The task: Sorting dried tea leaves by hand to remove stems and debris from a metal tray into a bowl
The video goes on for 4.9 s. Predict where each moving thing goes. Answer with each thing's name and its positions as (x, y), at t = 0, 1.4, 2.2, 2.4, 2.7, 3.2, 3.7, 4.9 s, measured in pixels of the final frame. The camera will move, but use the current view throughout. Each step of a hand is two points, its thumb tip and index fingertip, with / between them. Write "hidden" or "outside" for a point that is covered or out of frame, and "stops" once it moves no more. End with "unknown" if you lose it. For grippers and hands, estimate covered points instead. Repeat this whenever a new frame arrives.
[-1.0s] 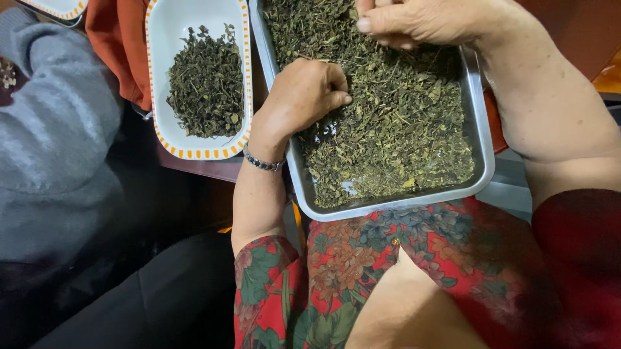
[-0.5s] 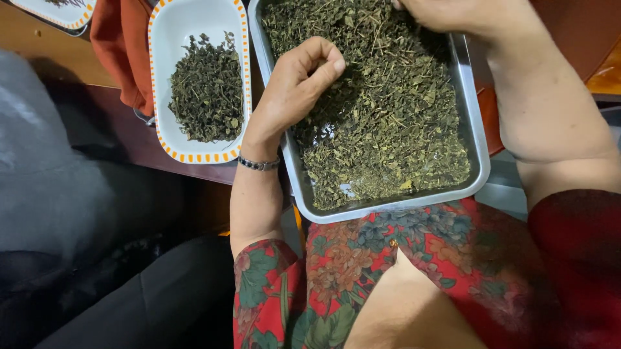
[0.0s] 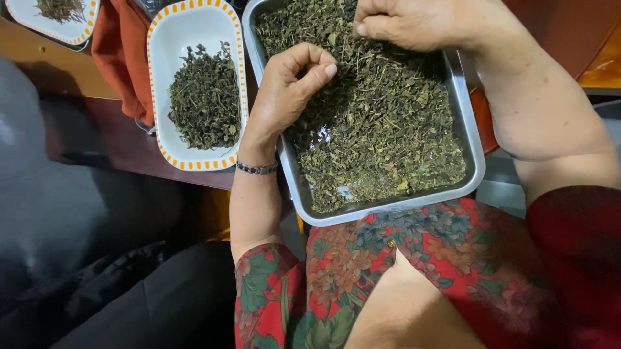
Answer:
left hand: (334, 67)/(332, 70) (330, 62)/(332, 66) (318, 75)/(319, 63) (320, 74)/(319, 63) (316, 73)/(316, 65) (336, 79)/(333, 75) (333, 82)/(326, 83) (367, 105)/(373, 86)
right hand: (357, 32)/(363, 40) (374, 53)/(374, 54) (358, 80)/(355, 82) (344, 97)/(341, 83) (344, 88)/(358, 78) (346, 23)/(359, 36) (362, 61)/(367, 66) (391, 92)/(396, 88)

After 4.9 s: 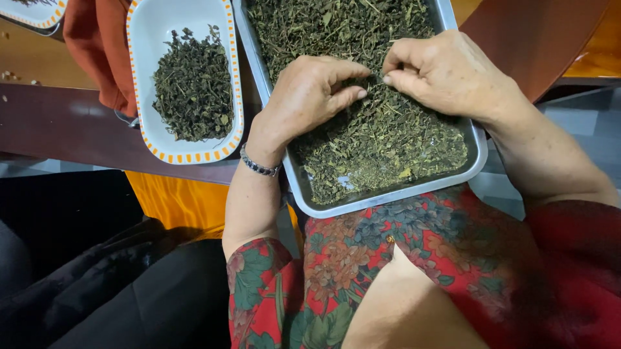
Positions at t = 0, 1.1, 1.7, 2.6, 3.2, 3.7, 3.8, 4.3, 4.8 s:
small bunch of dark dried tea leaves: hidden (420, 59) hidden hidden hidden hidden hidden hidden outside
left hand: (365, 92)/(370, 72) (360, 98)/(356, 93) (341, 56)/(333, 64) (324, 48)/(316, 42) (365, 93)/(366, 73) (328, 66)/(330, 52) (329, 66)/(331, 52) (330, 65)/(332, 50) (158, 0)/(169, 40)
right hand: (388, 79)/(392, 75) (412, 30)/(406, 43) (368, 69)/(374, 64) (380, 99)/(365, 104) (399, 69)/(384, 71) (373, 79)/(373, 74) (371, 76)/(375, 71) (376, 59)/(382, 65) outside

